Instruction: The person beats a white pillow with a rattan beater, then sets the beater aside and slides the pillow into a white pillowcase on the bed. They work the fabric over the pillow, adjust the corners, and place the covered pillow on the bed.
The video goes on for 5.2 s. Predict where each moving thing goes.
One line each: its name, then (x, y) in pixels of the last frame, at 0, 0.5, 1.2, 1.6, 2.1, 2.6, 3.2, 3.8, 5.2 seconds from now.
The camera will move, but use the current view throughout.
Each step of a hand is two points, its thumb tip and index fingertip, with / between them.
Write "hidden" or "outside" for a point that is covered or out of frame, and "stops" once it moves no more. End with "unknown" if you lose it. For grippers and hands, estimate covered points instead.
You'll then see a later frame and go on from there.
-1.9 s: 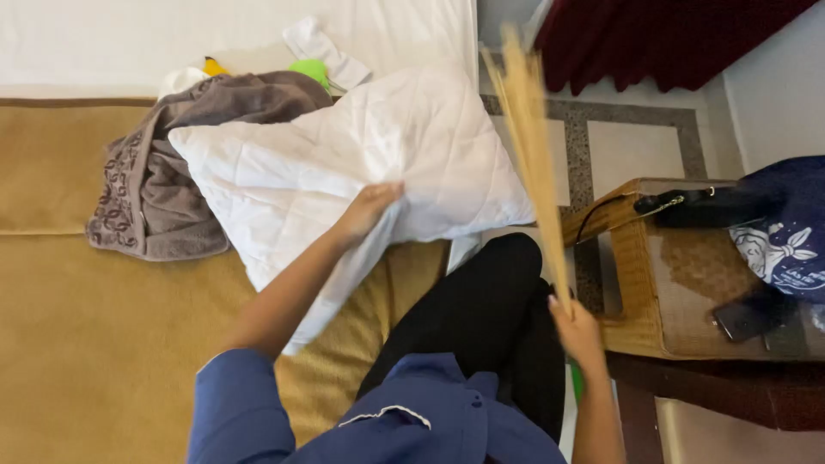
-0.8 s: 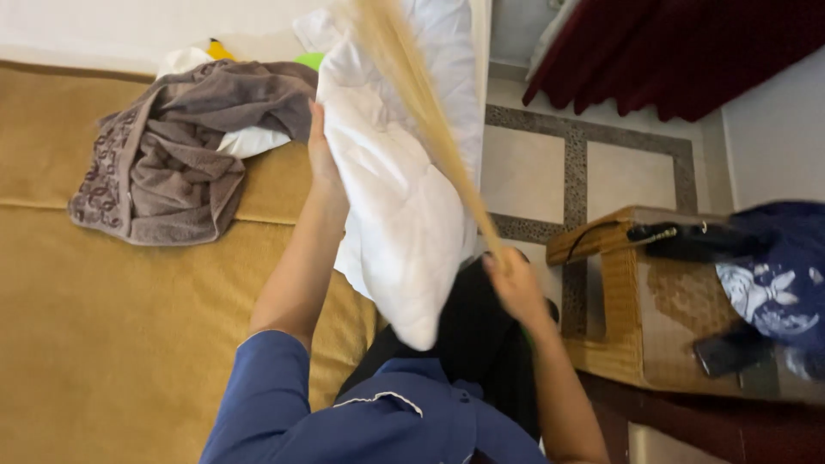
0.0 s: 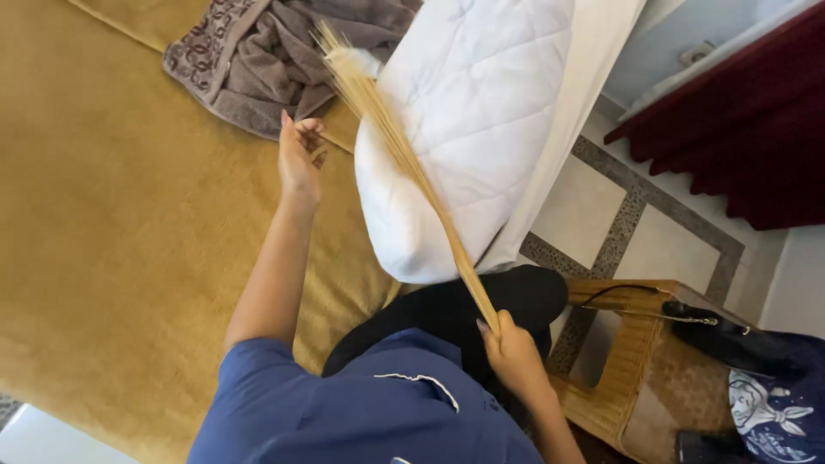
white quilted pillow: (458, 129) (407, 131) (420, 122) (358, 106) (338, 106) (338, 106) (338, 106) (365, 105) (373, 161)
rattan beater with green handle: (425, 193) (456, 172) (556, 161) (662, 188) (549, 138) (454, 170) (498, 120) (486, 146) (518, 174)
left hand: (282, 118)/(316, 127) (278, 119)/(284, 121) (330, 174)/(306, 183) (220, 100)/(200, 82) (175, 229)/(198, 226) (190, 234)/(202, 238) (221, 220)/(242, 230) (348, 183)/(357, 185) (258, 80)/(258, 97)
right hand: (483, 326)/(498, 332) (496, 279)/(508, 283) (539, 266)/(543, 274) (583, 232)/(578, 230) (497, 216)/(496, 233) (456, 263)/(468, 282) (538, 200)/(548, 215) (530, 238)/(537, 250) (558, 257)/(568, 268)

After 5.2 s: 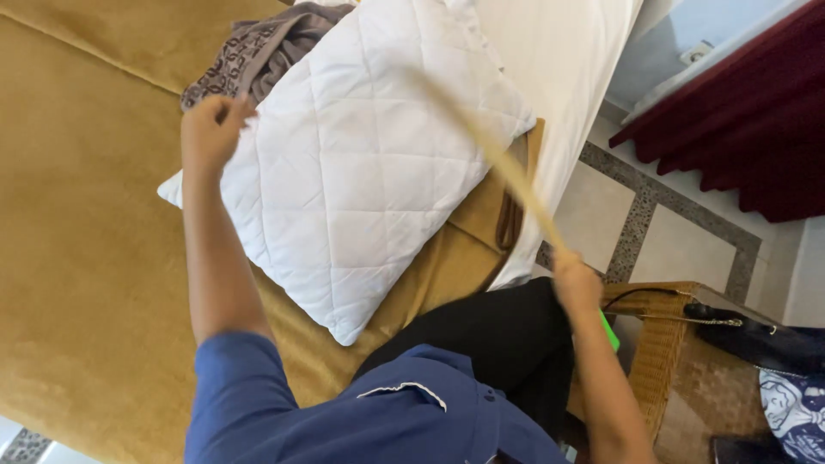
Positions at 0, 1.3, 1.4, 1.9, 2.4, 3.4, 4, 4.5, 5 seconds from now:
white quilted pillow: (361, 168) (416, 186) (423, 186) (426, 191) (444, 144) (428, 136) (428, 136) (428, 136) (456, 160)
rattan beater with green handle: (509, 174) (670, 156) (523, 174) (494, 180) (652, 199) (420, 230) (448, 211) (478, 177) (531, 172)
left hand: (244, 96)/(246, 113) (426, 235)/(405, 228) (426, 242)/(404, 238) (413, 237)/(395, 233) (312, 98)/(313, 91) (274, 173)/(263, 157) (273, 179)/(261, 163) (251, 117)/(249, 108) (370, 120)/(352, 118)
right hand: (554, 253)/(566, 265) (599, 238)/(587, 246) (563, 242)/(562, 247) (538, 290)/(547, 299) (612, 302)/(605, 316) (476, 308)/(490, 315) (505, 312)/(517, 318) (505, 279)/(509, 284) (550, 270)/(556, 279)

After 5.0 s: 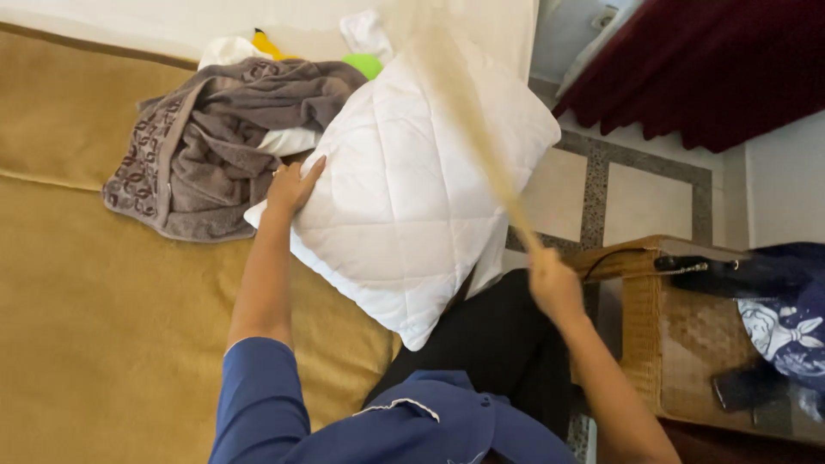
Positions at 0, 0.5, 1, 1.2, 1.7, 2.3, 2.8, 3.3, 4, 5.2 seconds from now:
white quilted pillow: (412, 180) (433, 172) (387, 107) (413, 128) (439, 190) (443, 199) (443, 199) (443, 199) (474, 208) (441, 202)
rattan beater with green handle: (490, 168) (462, 173) (686, 168) (501, 155) (492, 235) (619, 184) (599, 181) (631, 183) (543, 157) (616, 230)
left hand: (320, 162)/(302, 163) (370, 157)/(341, 134) (399, 31)/(347, 16) (414, 212)/(431, 199) (477, 339)/(474, 324) (335, 234)/(339, 230) (306, 196)/(308, 193) (361, 169)/(339, 174) (436, 236)/(433, 220) (334, 194)/(325, 193)
right hand: (535, 256)/(544, 263) (532, 243)/(550, 249) (629, 261)/(608, 274) (562, 252)/(579, 260) (560, 294)/(579, 300) (625, 255)/(634, 276) (603, 244)/(615, 265) (619, 231)/(624, 255) (572, 237)/(575, 250) (597, 268)/(598, 288)

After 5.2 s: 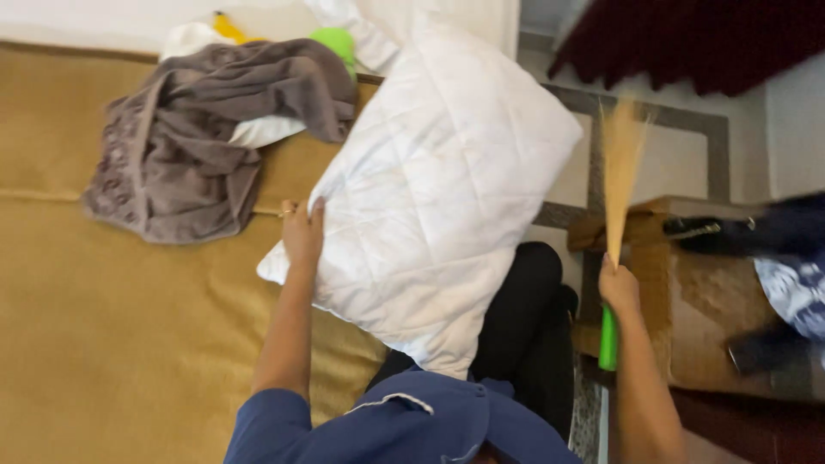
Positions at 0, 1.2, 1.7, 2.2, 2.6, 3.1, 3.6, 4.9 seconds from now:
white quilted pillow: (432, 200) (413, 214) (470, 220) (447, 301) (434, 283) (415, 269) (427, 275) (446, 318)
rattan beater with green handle: (616, 213) (127, 338) stops
white pillowcase: (266, 130) (266, 130) (266, 130) (266, 130) (266, 130) (269, 143) (217, 92) (394, 115)
brown patterned towel: (193, 142) (193, 142) (193, 142) (193, 142) (193, 142) (189, 161) (186, 157) (143, 248)
left hand: (321, 202)/(313, 200) (337, 161)/(324, 162) (423, 168)/(408, 186) (437, 319)/(448, 322) (286, 151)/(278, 144) (257, 159)/(238, 142) (191, 56)/(170, 58) (284, 36)/(268, 8)
right hand: (599, 254)/(602, 273) (510, 240)/(511, 258) (550, 144)/(541, 161) (587, 187)/(587, 194) (465, 179)/(470, 160) (407, 213)/(408, 199) (413, 211)/(415, 199) (531, 161)/(512, 157)

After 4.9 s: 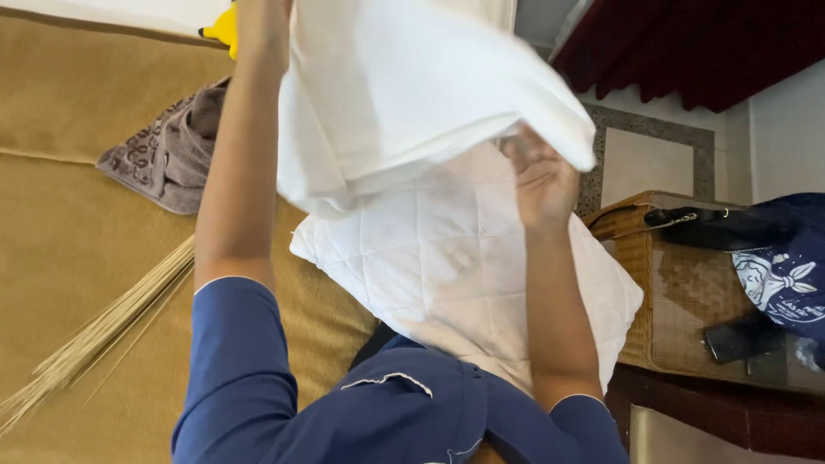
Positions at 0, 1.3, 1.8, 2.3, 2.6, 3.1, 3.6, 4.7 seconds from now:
white quilted pillow: (470, 264) (470, 264) (470, 264) (470, 264) (470, 264) (470, 264) (470, 264) (493, 263)
white pillowcase: (412, 97) (435, 123) (471, 154) (497, 166) (502, 167) (470, 144) (409, 48) (392, 52)
left hand: (314, 7)/outside (459, 195)/(470, 171) (423, 148)/(438, 121) (383, 123)/(385, 113) (376, 111)/(380, 107) (333, 30)/(351, 25) (190, 85)/(129, 47) outside
right hand: (549, 141)/(530, 136) (476, 185)/(477, 167) (535, 249)/(530, 238) (667, 238)/(654, 219) (675, 252)/(673, 217) (583, 156)/(596, 160) (630, 17)/(646, 28) (434, 211)/(439, 191)

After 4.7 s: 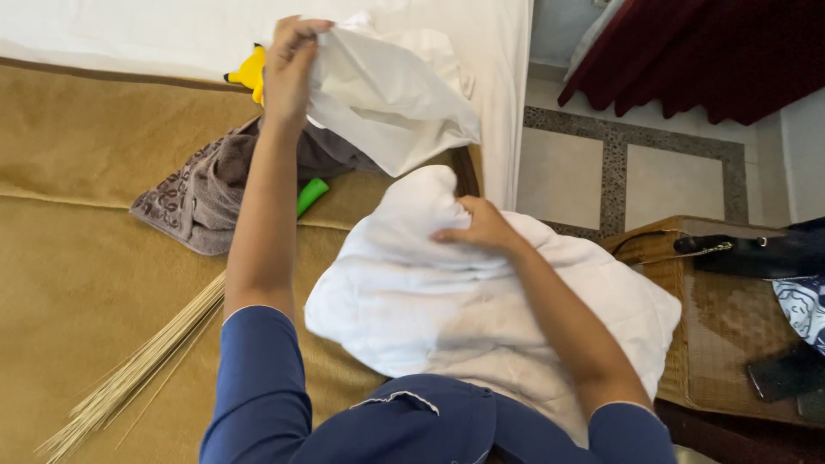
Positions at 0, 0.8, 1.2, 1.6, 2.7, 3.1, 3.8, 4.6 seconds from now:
white quilted pillow: (483, 303) (495, 303) (470, 298) (448, 294) (448, 291) (481, 292) (492, 293) (509, 274)
white pillowcase: (387, 97) (409, 135) (381, 151) (375, 151) (383, 114) (382, 135) (399, 153) (395, 140)
left hand: (316, 49)/(327, 32) (342, 221)/(334, 202) (289, 256)/(283, 236) (290, 273)/(298, 257) (368, 191)/(363, 180) (377, 210)/(377, 204) (360, 284)/(349, 279) (408, 242)/(410, 231)
right hand: (437, 240)/(442, 219) (443, 199)/(450, 173) (445, 187)/(457, 162) (449, 177)/(466, 144) (408, 250)/(388, 215) (407, 231)/(402, 211) (449, 239)/(436, 215) (597, 201)/(598, 229)

